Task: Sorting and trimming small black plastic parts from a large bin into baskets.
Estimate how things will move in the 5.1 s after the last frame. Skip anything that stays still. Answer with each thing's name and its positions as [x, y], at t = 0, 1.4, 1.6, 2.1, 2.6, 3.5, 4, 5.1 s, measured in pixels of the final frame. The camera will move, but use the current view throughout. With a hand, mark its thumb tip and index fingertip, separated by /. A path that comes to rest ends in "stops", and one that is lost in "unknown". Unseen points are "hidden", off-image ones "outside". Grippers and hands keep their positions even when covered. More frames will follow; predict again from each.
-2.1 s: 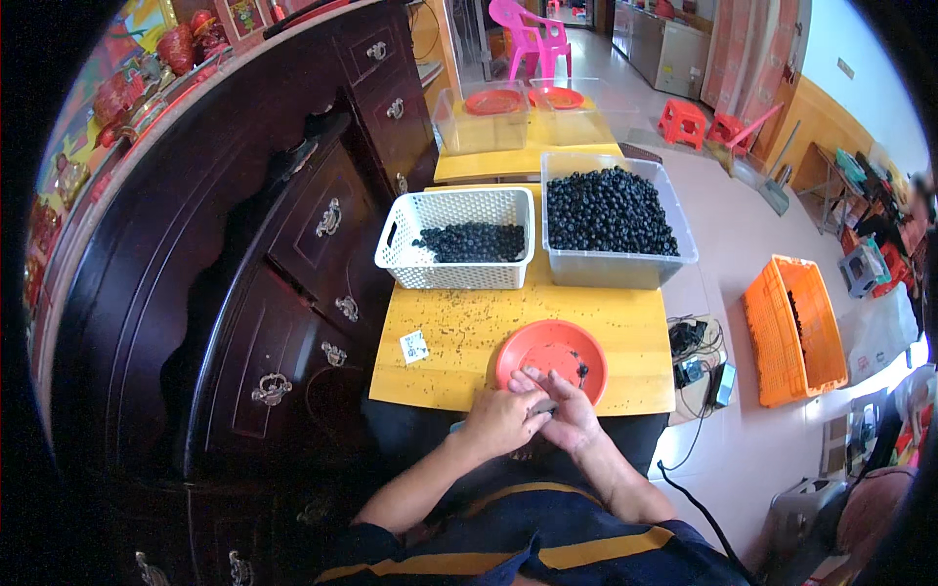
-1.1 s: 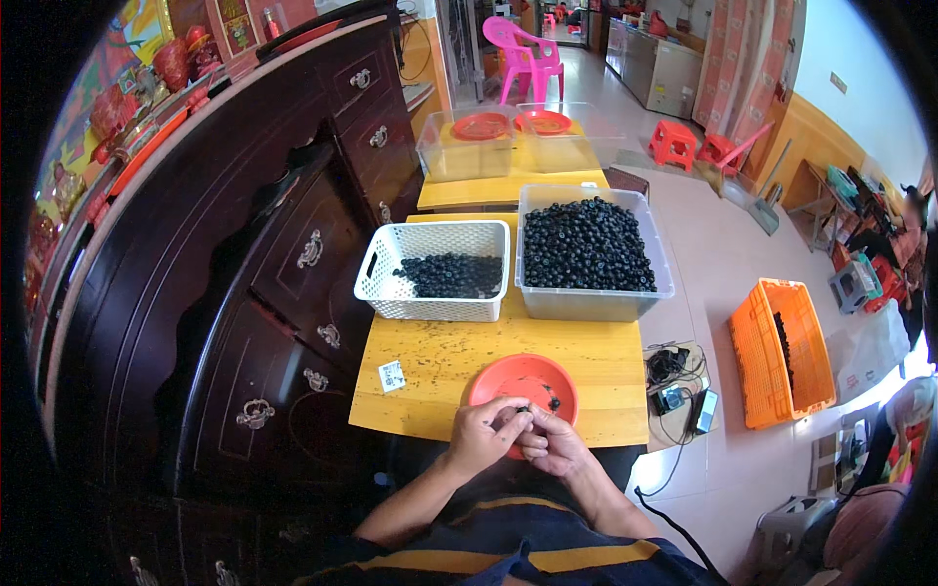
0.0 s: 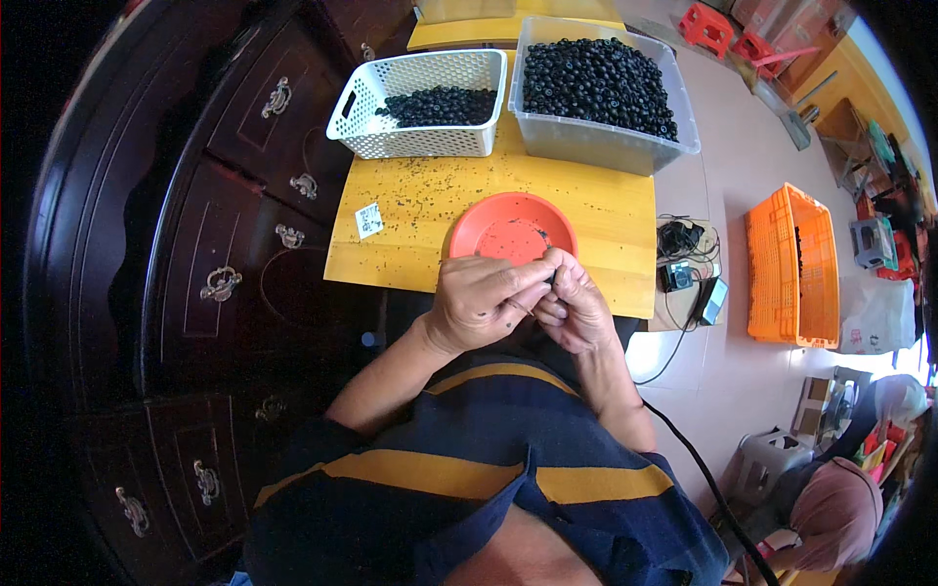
small knife with blue handle: hidden [515, 285] [532, 282] [519, 274] [448, 124] [519, 266] hidden [521, 269]
small black plastic part: hidden hidden hidden hidden [551, 288] [534, 263] [546, 269] [536, 271]
left hand: [543, 284]/[550, 267] [555, 307]/[522, 278] [553, 303]/[522, 278] [551, 291]/[545, 263] [477, 143]/[460, 119] [534, 278]/[536, 258] [531, 266]/[527, 256] [542, 284]/[520, 264]
right hand: [569, 266]/[549, 272] [564, 279]/[549, 278] [565, 271]/[553, 279] [558, 262]/[541, 271] [580, 240]/[541, 235] [550, 253]/[535, 255] [558, 256]/[543, 270] [547, 257]/[539, 267]

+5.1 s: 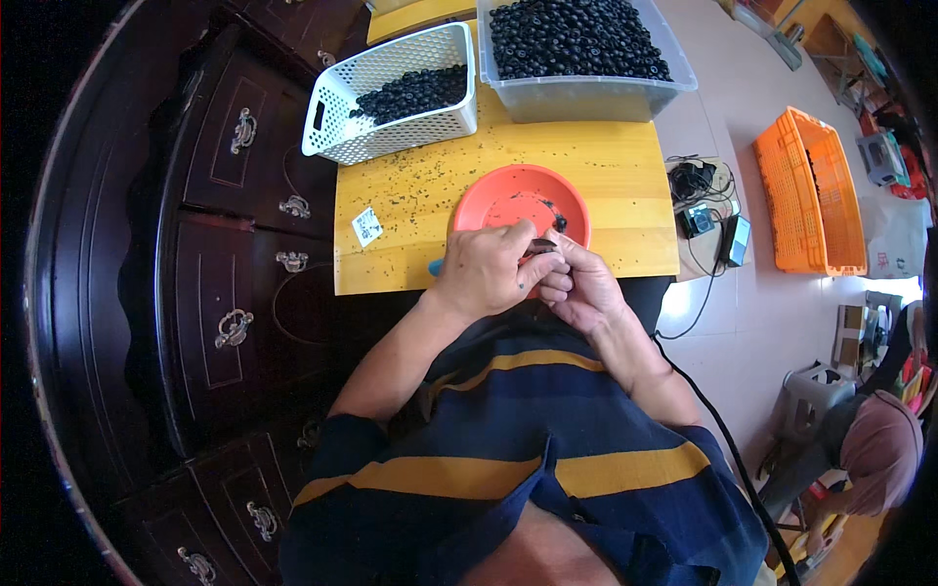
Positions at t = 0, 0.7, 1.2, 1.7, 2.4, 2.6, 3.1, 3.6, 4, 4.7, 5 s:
small knife with blue handle: [531, 249] [507, 248] [390, 97] [465, 249] [452, 245] [440, 257] [435, 272] [427, 260] [413, 315] [412, 300] [424, 306]
left hand: [556, 260]/[528, 244] [539, 250]/[531, 235] [422, 110]/[395, 90] [460, 199]/[473, 221] [463, 244]/[469, 240] [447, 251]/[455, 253] [449, 282]/[437, 272] [443, 273]/[432, 263] [431, 319]/[420, 306] [428, 307]/[419, 297] [439, 315]/[430, 302]
right hand: [556, 230]/[550, 242] [552, 225]/[544, 239] [555, 223]/[549, 222] [491, 258]/[484, 237] [465, 278]/[467, 288] [465, 287]/[467, 285] unknown

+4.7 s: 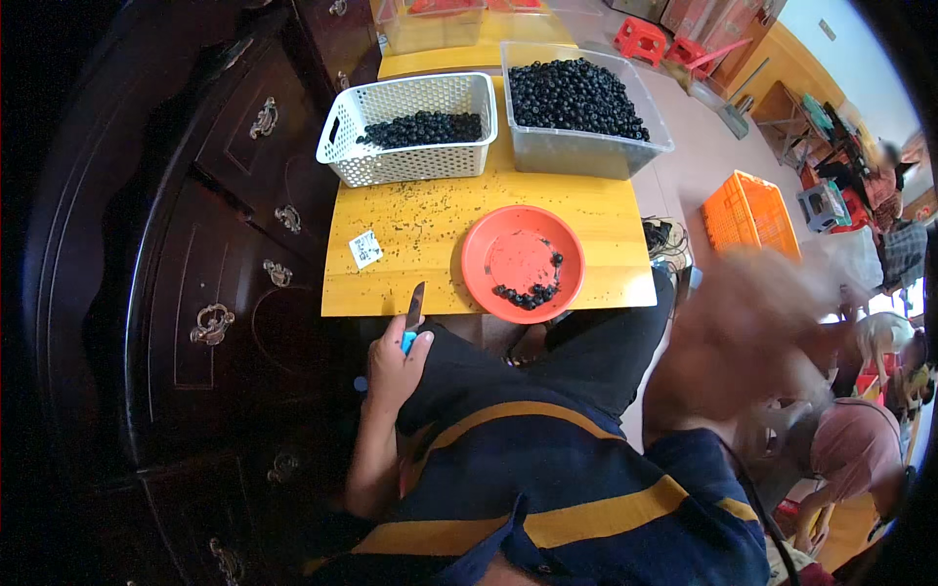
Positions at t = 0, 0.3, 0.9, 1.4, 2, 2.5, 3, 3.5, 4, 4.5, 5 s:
red plastic plate: [523, 264] [523, 264] [523, 264] [523, 264] [523, 264] [520, 263] [519, 262] [476, 231] [438, 186] [421, 201] [417, 189]
small knife with blue handle: [410, 327] [422, 334] [434, 335] [442, 340] [451, 341] [457, 319] [456, 313] [415, 276] [407, 256] [404, 268] [382, 268]
handful of black plastic parts: [528, 296] [528, 296] [510, 298] hidden hidden hidden hidden [604, 235] [597, 247] stops
left hand: [429, 334]/[416, 325] [439, 343]/[428, 331] [449, 342]/[439, 331] [459, 348]/[448, 335] [465, 351]/[457, 336] [476, 326]/[468, 322] [477, 311]/[473, 315] [436, 271]/[434, 267] [410, 251]/[405, 249] [401, 268]/[398, 268] [389, 262]/[384, 264]
right hand: [701, 268]/[702, 211] [544, 271]/[558, 241] [505, 316]/[517, 280] [496, 315]/[502, 290] [499, 310]/[513, 305] [495, 304]/[512, 301] [496, 307]/[508, 298] [608, 213]/[592, 228] [599, 228]/[587, 241] stops

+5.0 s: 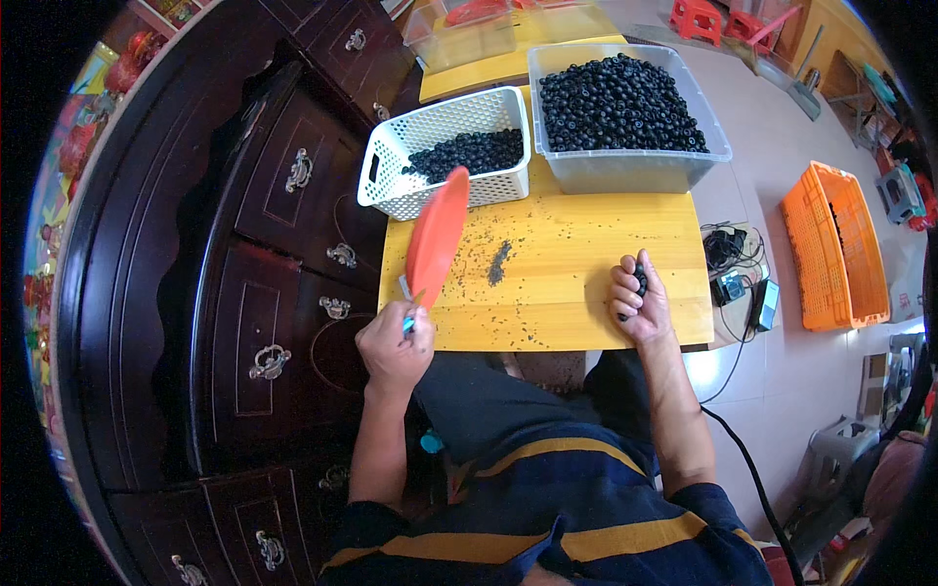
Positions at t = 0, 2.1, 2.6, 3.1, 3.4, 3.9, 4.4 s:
red plastic plate: [437, 237] [559, 285] stops
small knife with blue handle: [412, 315] [465, 359] [458, 365] [461, 367] [467, 366] [470, 351] [507, 351]
handful of black plastic parts: [639, 280] [577, 260] [545, 292] stops
left hand: [419, 308]/[414, 311] [486, 361]/[486, 355] [477, 366]/[477, 359] [481, 367]/[481, 362] [485, 366]/[486, 361] [484, 354]/[489, 352] [525, 354]/[520, 333]
right hand: [646, 252]/[634, 268] [579, 237]/[568, 243] [553, 278]/[560, 268] [567, 289]/[556, 272] [575, 289]/[559, 273] [560, 294]/[553, 278] [526, 338]/[521, 307]

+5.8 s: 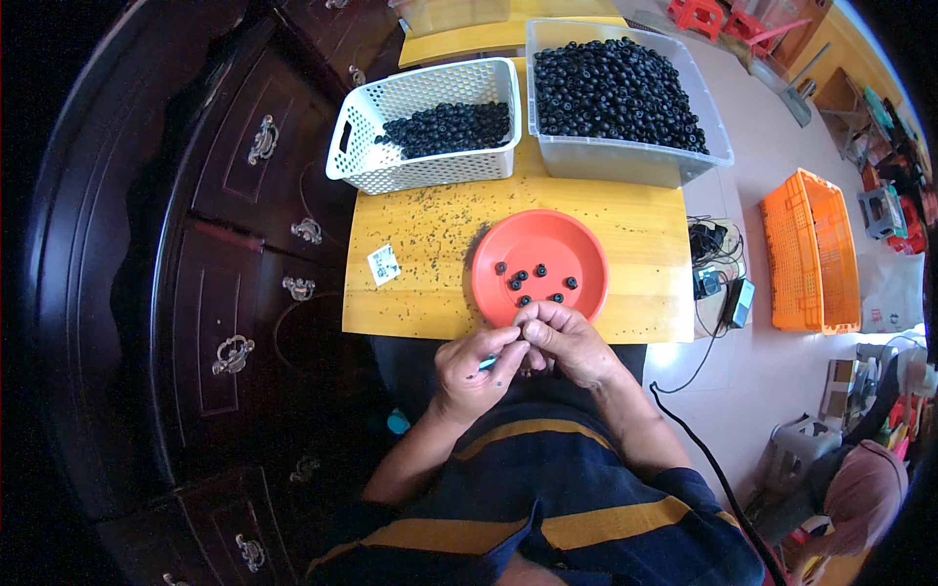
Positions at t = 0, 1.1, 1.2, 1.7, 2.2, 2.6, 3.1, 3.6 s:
small knife with blue handle: [497, 356] [527, 321] [525, 321] [521, 302] stops
left hand: [523, 345]/[514, 332] [550, 334]/[523, 324] [547, 331]/[521, 323] [544, 320]/[523, 317] [540, 323]/[508, 317] [536, 320]/[508, 312] [538, 316]/[507, 303] [537, 314]/[511, 299]
right hand: [528, 322]/[517, 331] [552, 310]/[539, 321] [550, 310]/[541, 320] [545, 290]/[540, 307] [538, 299]/[534, 309] [533, 293]/[530, 308] stops

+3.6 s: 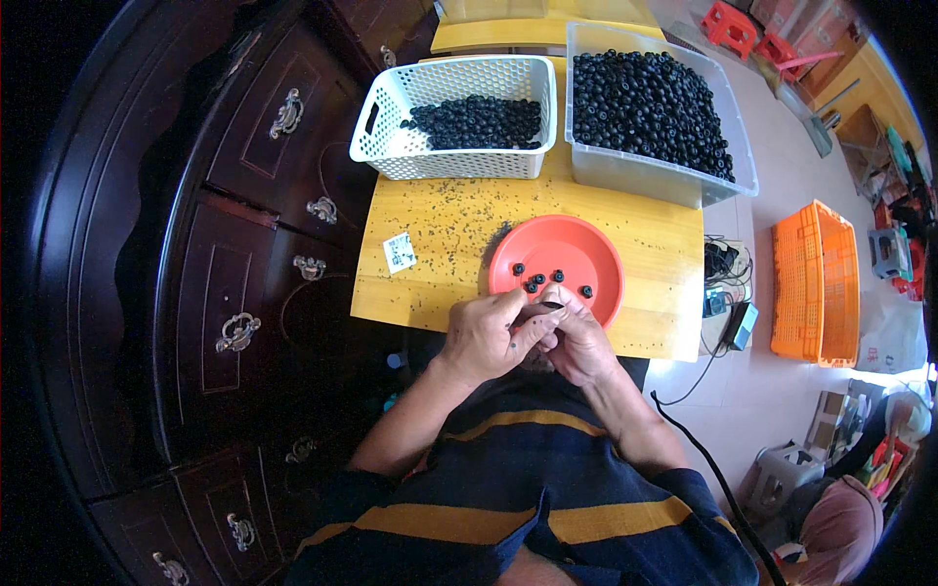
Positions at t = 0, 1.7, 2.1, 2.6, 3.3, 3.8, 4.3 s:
small knife with blue handle: [533, 309] [481, 320] [496, 310] [500, 310] [487, 325] [498, 340] [505, 329]
left hand: [553, 321]/[528, 303] [507, 321]/[491, 323] [520, 314]/[502, 316] [531, 312]/[516, 312] [514, 322]/[518, 296] [528, 329]/[523, 315] [543, 340]/[514, 322]
right hand: [554, 296]/[550, 308] [573, 301]/[570, 280] [572, 291]/[575, 286] [553, 298]/[555, 291] [524, 319]/[517, 301] [541, 312]/[530, 314] [545, 310]/[530, 319]

